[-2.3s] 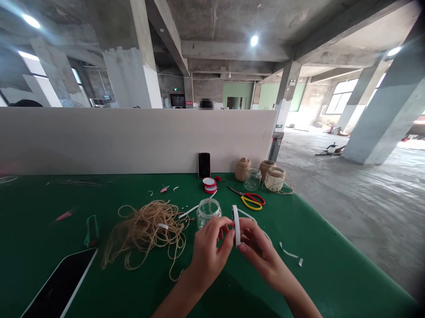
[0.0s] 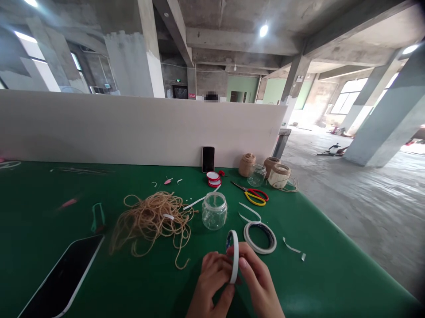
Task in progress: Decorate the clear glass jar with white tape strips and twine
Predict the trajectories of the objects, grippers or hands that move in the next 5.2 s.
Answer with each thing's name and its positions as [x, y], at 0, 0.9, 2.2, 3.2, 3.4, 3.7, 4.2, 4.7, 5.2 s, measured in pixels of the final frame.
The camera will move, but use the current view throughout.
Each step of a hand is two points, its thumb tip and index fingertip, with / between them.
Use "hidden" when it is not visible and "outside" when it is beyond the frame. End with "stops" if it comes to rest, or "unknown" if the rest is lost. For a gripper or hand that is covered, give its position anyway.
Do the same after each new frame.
white tape roll: [232, 256] [219, 256] [226, 243] [226, 243] [229, 243] [223, 246] [223, 244] [232, 256] [231, 255]
left hand: [236, 284]/[242, 284] [222, 264]/[225, 268] [223, 264]/[232, 260] [225, 265]/[232, 261] [222, 264]/[225, 257] [216, 266]/[222, 252] [210, 229]/[213, 231] [214, 211]/[215, 213] [214, 209]/[217, 204]
right hand: [241, 259]/[231, 255] [228, 278]/[220, 277] [239, 263]/[240, 259] [242, 269]/[232, 248] [240, 264]/[226, 238] [225, 265]/[219, 238] [227, 261]/[221, 267] [222, 270]/[215, 255] [220, 269]/[214, 254]

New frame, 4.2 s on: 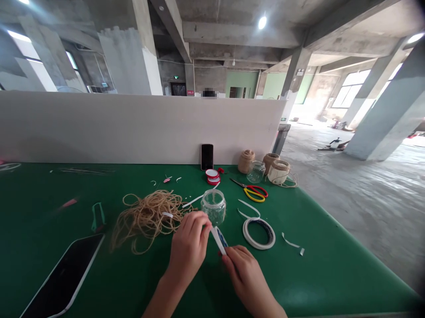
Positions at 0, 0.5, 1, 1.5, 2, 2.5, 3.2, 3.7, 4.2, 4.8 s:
white tape roll: [221, 241] [231, 252] [229, 251] [230, 246] [235, 238] [236, 233] [236, 227] [237, 233] [239, 232] [239, 230]
left hand: [207, 227]/[211, 228] [212, 208]/[213, 211] [213, 206]/[215, 202] [213, 204]/[216, 208] [211, 200]/[211, 204] [212, 197]/[211, 201] [210, 201]/[211, 204] [209, 203]/[211, 205] [209, 207]/[211, 209] [206, 204]/[207, 207]
right hand: [225, 257]/[220, 264] [220, 266]/[214, 252] [218, 265]/[212, 250] [221, 258]/[215, 251] [227, 249]/[221, 243] [231, 234]/[229, 241] [231, 230]/[228, 236] [231, 228]/[225, 235] [234, 226]/[235, 238] [239, 218]/[243, 228]

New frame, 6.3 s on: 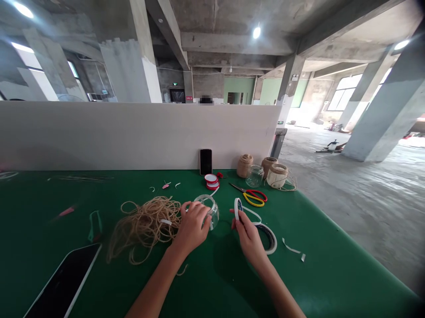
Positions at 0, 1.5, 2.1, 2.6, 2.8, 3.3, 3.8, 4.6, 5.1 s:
white tape roll: [238, 213] [231, 222] [238, 222] [232, 224] [232, 222] [233, 224] [234, 226] [240, 229] [245, 231]
clear glass jar: [207, 213] [209, 210] [210, 212] [211, 213] [216, 218] [217, 219] stops
left hand: [209, 216]/[212, 213] [209, 218]/[213, 219] [207, 207]/[213, 206] [212, 204]/[215, 211] [209, 202]/[214, 212] [210, 204]/[214, 213] [211, 206]/[215, 213] [216, 208]/[217, 212] [217, 207]/[216, 216]
right hand: [238, 220]/[231, 211] [228, 235]/[223, 231] [234, 230]/[229, 229] [232, 232]/[224, 234] [232, 233]/[225, 232] [232, 230]/[228, 240] [231, 227]/[230, 239] [236, 226]/[236, 239] [236, 231]/[236, 242]

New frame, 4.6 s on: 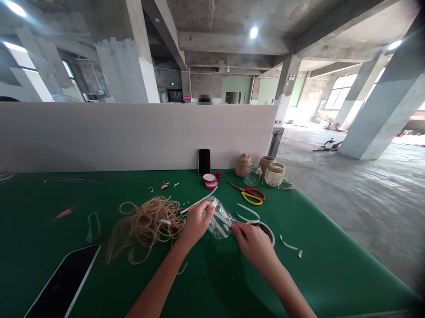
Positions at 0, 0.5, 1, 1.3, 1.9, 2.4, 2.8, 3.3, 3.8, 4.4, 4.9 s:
white tape roll: [238, 227] [243, 229] [245, 227] [246, 229] [245, 233] [245, 234] [242, 231] [250, 211] [241, 221] [237, 228] [233, 232]
clear glass jar: [217, 218] [218, 218] [219, 218] [220, 217] [219, 216] [219, 213] [218, 207] [209, 211] [213, 215] stops
left hand: [214, 207]/[215, 211] [215, 206]/[214, 215] [210, 206]/[212, 212] [210, 205]/[212, 211] [207, 204]/[209, 209] [207, 207]/[210, 207] [198, 200]/[203, 203] [208, 207]/[211, 209] [218, 215]/[218, 203] [224, 231]/[230, 227] [222, 236]/[228, 228]
right hand: [234, 225]/[234, 237] [234, 230]/[235, 240] [236, 230]/[238, 241] [238, 231]/[240, 243] [237, 228]/[236, 239] [238, 227]/[239, 239] [241, 220]/[244, 231] [250, 209]/[244, 214] [239, 229]/[231, 218] [232, 245]/[223, 238] [232, 251]/[223, 232]

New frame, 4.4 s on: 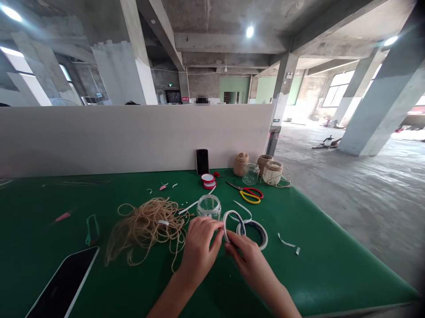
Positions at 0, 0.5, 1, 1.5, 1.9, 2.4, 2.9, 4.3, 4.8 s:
clear glass jar: [209, 212] [209, 212] [209, 212] [209, 212] [209, 212] [210, 213] [218, 219] stops
left hand: [220, 230]/[226, 226] [218, 235]/[225, 227] [217, 233]/[221, 236] [203, 228]/[209, 218] [215, 233]/[220, 234] [208, 211]/[213, 207] [211, 208]/[216, 214] [217, 212]/[215, 222] [214, 211]/[211, 224]
right hand: [228, 244]/[220, 237] [228, 250]/[220, 231] [229, 252]/[218, 236] [233, 241]/[227, 227] [234, 242]/[227, 229] [233, 245]/[228, 249] [231, 231]/[225, 236] [233, 230]/[231, 245] [235, 226]/[235, 239]

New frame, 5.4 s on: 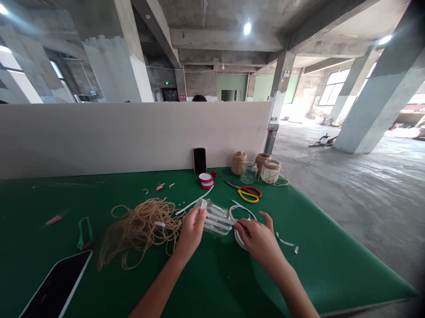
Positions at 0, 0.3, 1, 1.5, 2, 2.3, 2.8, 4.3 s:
white tape roll: [243, 221] [243, 221] [245, 228] [244, 229] [240, 226] [244, 207] [232, 213] [228, 227]
clear glass jar: [216, 218] [215, 216] [215, 215] [214, 213] [213, 208] [204, 209] stops
left hand: [206, 209]/[207, 220] [202, 207]/[203, 219] [200, 207]/[204, 214] [200, 210]/[206, 213] [195, 209]/[201, 215] [191, 205]/[194, 210] [208, 214]/[209, 210] [213, 238]/[218, 240]
right hand: [237, 223]/[235, 232] [238, 223]/[233, 230] [236, 220]/[232, 226] [236, 223]/[235, 230] [237, 214]/[235, 222] [242, 205]/[241, 210] [234, 215]/[231, 217] [224, 245]/[218, 227]

